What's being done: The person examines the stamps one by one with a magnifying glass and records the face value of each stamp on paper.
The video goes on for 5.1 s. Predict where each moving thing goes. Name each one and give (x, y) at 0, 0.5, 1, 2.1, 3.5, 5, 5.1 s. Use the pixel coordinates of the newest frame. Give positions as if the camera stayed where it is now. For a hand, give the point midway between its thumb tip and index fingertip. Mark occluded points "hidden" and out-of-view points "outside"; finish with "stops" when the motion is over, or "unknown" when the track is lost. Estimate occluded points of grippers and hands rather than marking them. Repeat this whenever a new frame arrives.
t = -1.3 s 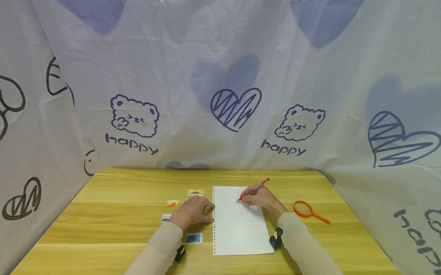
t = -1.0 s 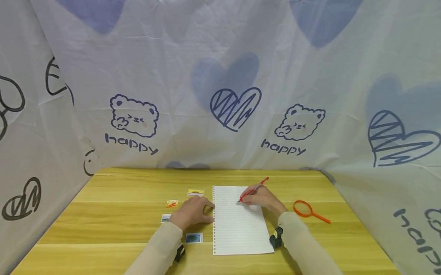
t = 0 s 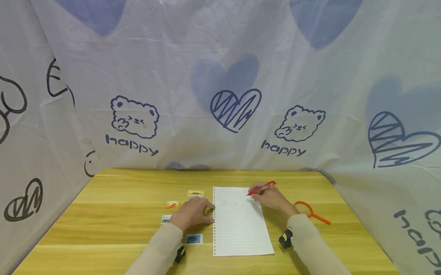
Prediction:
red pen: (261, 189) (266, 198) (269, 209) (280, 217) stops
right hand: (248, 192) (254, 191) (263, 193) (275, 199) (275, 203) (278, 196) (279, 196)

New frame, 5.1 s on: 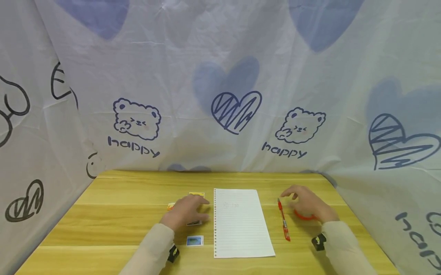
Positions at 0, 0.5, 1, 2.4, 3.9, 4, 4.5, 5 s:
orange magnifying glass: (309, 217) (309, 217) (309, 217) (311, 215) (311, 216) (311, 216) (305, 210) (282, 200)
left hand: (209, 207) (198, 204) (188, 206) (169, 216) stops
right hand: (280, 197) (287, 199) (293, 203) (308, 211) (308, 215) (308, 215) (302, 209) (281, 199)

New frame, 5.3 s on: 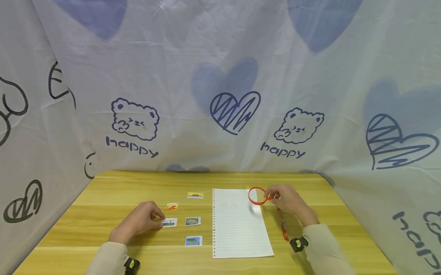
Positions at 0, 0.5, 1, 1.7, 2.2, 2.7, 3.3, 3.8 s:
orange magnifying glass: (265, 198) (249, 199) (238, 201) (217, 204) (202, 208) (188, 213) (183, 219) (181, 220)
right hand: (265, 196) (250, 197) (240, 198) (220, 201) (206, 205) (193, 209) (189, 215) (187, 217)

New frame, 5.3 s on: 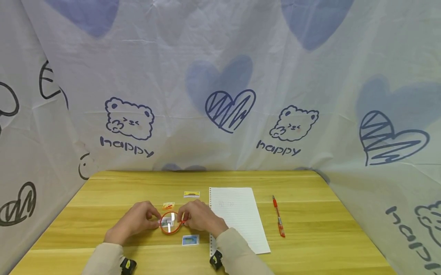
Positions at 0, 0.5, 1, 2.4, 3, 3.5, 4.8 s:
orange magnifying glass: (178, 222) (180, 220) (198, 214) (253, 198) (271, 195) (283, 194) (307, 204)
right hand: (183, 217) (185, 215) (202, 211) (255, 198) (270, 196) (282, 196) (304, 204)

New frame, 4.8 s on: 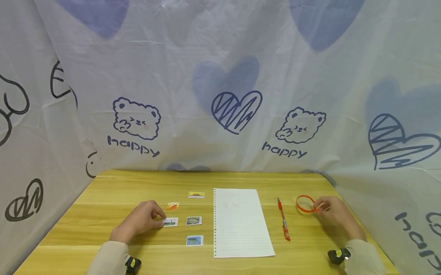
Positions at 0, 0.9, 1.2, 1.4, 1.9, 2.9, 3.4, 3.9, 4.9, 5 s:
red pen: (284, 219) (284, 219) (284, 219) (284, 219) (284, 219) (284, 219) (284, 220) (281, 221) (273, 201) (274, 197)
left hand: (167, 218) (167, 218) (167, 218) (167, 218) (167, 215) (215, 212) (219, 216) stops
right hand: (310, 207) (312, 213) (312, 214) (313, 214) (310, 209) (283, 203) (277, 204) (278, 206) (273, 199) (272, 198)

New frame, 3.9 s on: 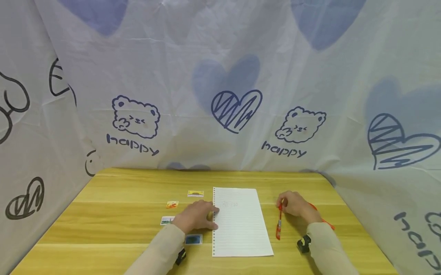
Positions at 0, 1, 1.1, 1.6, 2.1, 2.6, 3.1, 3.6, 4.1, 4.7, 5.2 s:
red pen: (280, 220) (273, 201) (273, 196) (271, 187) (265, 185) (264, 188) stops
right hand: (277, 205) (272, 198) (271, 197) (265, 195) (258, 195) (250, 196) (246, 197) stops

